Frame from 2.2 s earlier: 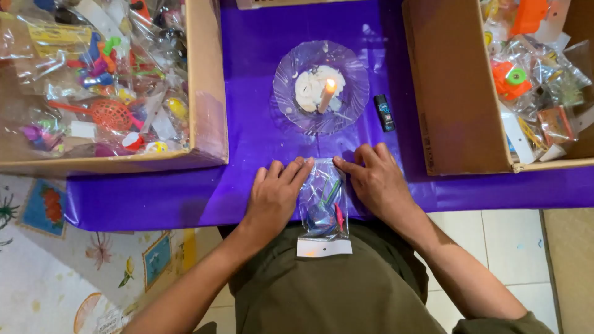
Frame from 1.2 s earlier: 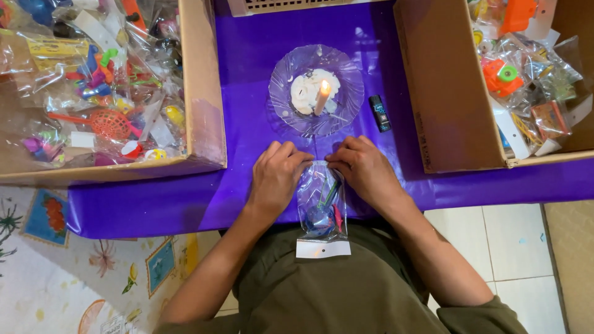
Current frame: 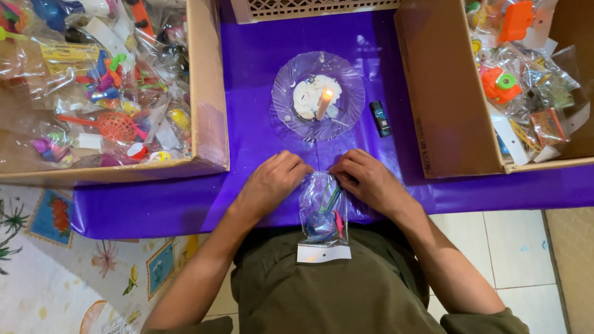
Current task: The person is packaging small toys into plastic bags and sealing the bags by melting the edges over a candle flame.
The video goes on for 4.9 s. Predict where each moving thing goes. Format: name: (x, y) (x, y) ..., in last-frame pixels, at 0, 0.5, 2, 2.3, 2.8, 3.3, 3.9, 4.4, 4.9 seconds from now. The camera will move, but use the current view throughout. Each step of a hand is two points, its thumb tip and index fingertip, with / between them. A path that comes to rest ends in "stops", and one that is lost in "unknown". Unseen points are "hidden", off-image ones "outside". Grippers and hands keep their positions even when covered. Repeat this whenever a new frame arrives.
clear plastic toy bag with blue and green toy and white header: (323, 215) (323, 216) (323, 218) (322, 217) (323, 215) (323, 216) (321, 213) (323, 185) (317, 161)
left hand: (305, 171)/(303, 174) (307, 174)/(301, 180) (301, 189)/(313, 178) (297, 188)/(311, 176) (293, 191)/(306, 178) (299, 190)/(305, 182) (321, 173)/(317, 172) (310, 153)/(310, 146) (295, 131)/(293, 129)
right hand: (336, 175)/(331, 173) (337, 177)/(335, 176) (321, 182)/(325, 180) (328, 181)/(328, 177) (337, 181)/(342, 182) (326, 176)/(333, 173) (330, 179)/(332, 169) (337, 158)/(338, 156) (337, 130)/(341, 132)

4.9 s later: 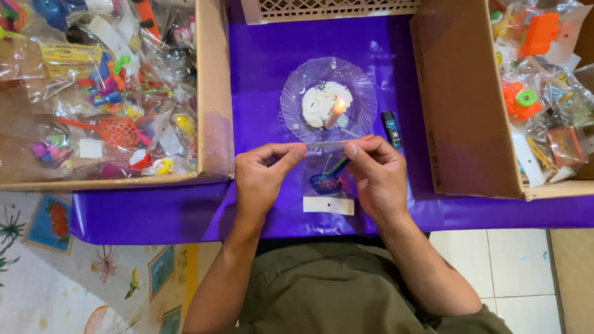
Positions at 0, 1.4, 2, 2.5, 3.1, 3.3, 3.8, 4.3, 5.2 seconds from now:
clear plastic toy bag with blue and green toy and white header: (328, 178) (311, 153) (311, 151) (319, 148) (330, 147) (336, 145) (348, 145) (359, 146) (370, 152)
left hand: (306, 147)/(303, 145) (277, 117)/(277, 126) (279, 113)/(280, 123) (287, 112)/(287, 120) (300, 112)/(300, 118) (307, 111)/(306, 118) (321, 109)/(318, 113) (336, 107)/(330, 111) (354, 114)/(343, 118)
right hand: (349, 147)/(353, 149) (330, 114)/(334, 121) (336, 117)/(338, 123) (341, 111)/(345, 118) (356, 113)/(359, 120) (360, 110)/(364, 117) (373, 110)/(378, 117) (387, 111)/(390, 119) (405, 122)/(407, 128)

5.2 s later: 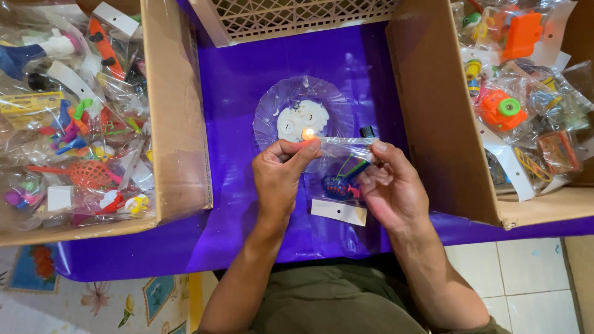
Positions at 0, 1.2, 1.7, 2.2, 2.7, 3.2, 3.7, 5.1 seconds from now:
clear plastic toy bag with blue and green toy and white header: (342, 180) (304, 178) (290, 181) (303, 179) (328, 176) (343, 178) (325, 205) (325, 252)
left hand: (321, 143)/(312, 147) (276, 142)/(270, 145) (259, 148)/(254, 153) (274, 144)/(268, 148) (301, 139)/(295, 142) (319, 140)/(310, 144) (313, 194)/(301, 190) (323, 251)/(315, 218)
right hand: (378, 146)/(380, 152) (334, 138)/(333, 145) (316, 140)/(316, 148) (332, 138)/(331, 145) (361, 139)/(361, 145) (377, 143)/(379, 149) (351, 191)/(354, 185) (333, 241)/(338, 239)

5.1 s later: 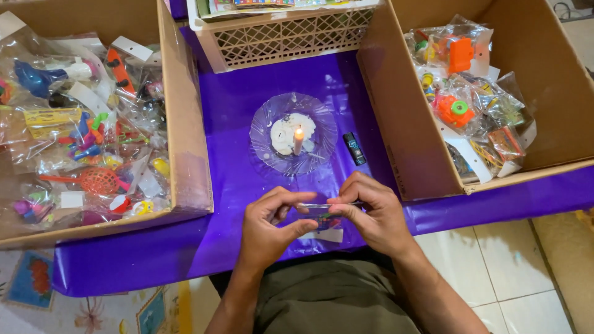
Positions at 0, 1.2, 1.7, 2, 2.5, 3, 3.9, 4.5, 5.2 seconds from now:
clear plastic toy bag with blue and green toy and white header: (322, 221) (306, 227) (298, 252) (298, 258) (298, 219) (295, 208) (281, 180) (277, 176) (286, 170)
left hand: (320, 221)/(311, 194) (257, 188)/(279, 198) (315, 237)/(318, 228) (304, 221)/(301, 218) (297, 208)/(297, 205) (280, 198)/(278, 193) (259, 157)/(259, 158) (252, 151)/(253, 158) (265, 145)/(265, 152)
right hand: (328, 208)/(332, 208) (331, 212)/(329, 211) (317, 217)/(322, 205) (337, 213)/(316, 200) (306, 204)/(309, 203) (316, 189)/(320, 189) (308, 149)/(309, 148) (300, 140)/(304, 145) (311, 133)/(315, 140)

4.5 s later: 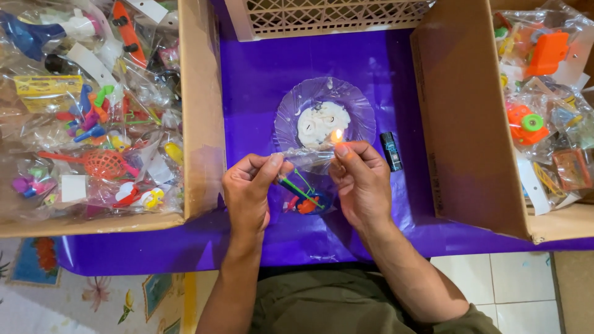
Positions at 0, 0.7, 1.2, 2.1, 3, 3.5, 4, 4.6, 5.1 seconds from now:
clear plastic toy bag with blue and green toy and white header: (307, 186) (318, 180) (324, 189) (318, 182) (327, 176) (342, 175) (359, 180) stops
left hand: (282, 155)/(281, 162) (297, 149)/(296, 156) (311, 160)/(307, 162) (302, 150)/(300, 154) (311, 141)/(308, 146) (329, 139)/(323, 148) (354, 143)/(346, 151) (347, 153)/(341, 147) (342, 146)/(339, 147)
right hand: (339, 146)/(341, 152) (353, 139)/(355, 147) (356, 156)/(355, 160) (349, 149)/(351, 153) (359, 139)/(364, 149) (377, 138)/(381, 148) (399, 146)/(403, 157) (397, 151)/(398, 162) (397, 151)/(397, 161)

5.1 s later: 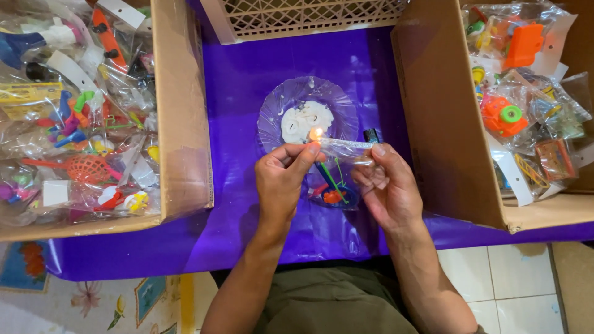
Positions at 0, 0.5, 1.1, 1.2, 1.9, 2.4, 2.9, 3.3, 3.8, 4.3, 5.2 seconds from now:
clear plastic toy bag with blue and green toy and white header: (337, 176) (325, 172) (305, 179) (306, 185) (318, 213) (332, 222) (349, 224) (402, 220) (512, 145) hidden hidden
left hand: (319, 144)/(317, 146) (301, 141)/(299, 142) (278, 169)/(278, 150) (288, 177)/(286, 161) (316, 213)/(312, 203) (326, 219)/(324, 211) (355, 248)/(346, 242) (354, 244)/(351, 210) (327, 230)/(333, 218) (263, 239)/(248, 260) (31, 157)/(10, 178)
right hand: (375, 148)/(375, 158) (358, 142)/(357, 151) (334, 157)/(335, 164) (335, 166)/(337, 171) (326, 213)/(329, 206) (337, 253)/(337, 198) (383, 240)/(378, 208) (409, 248)/(416, 231) (562, 149)/(582, 129) (496, 156)/(500, 157) (153, 281)/(101, 258)

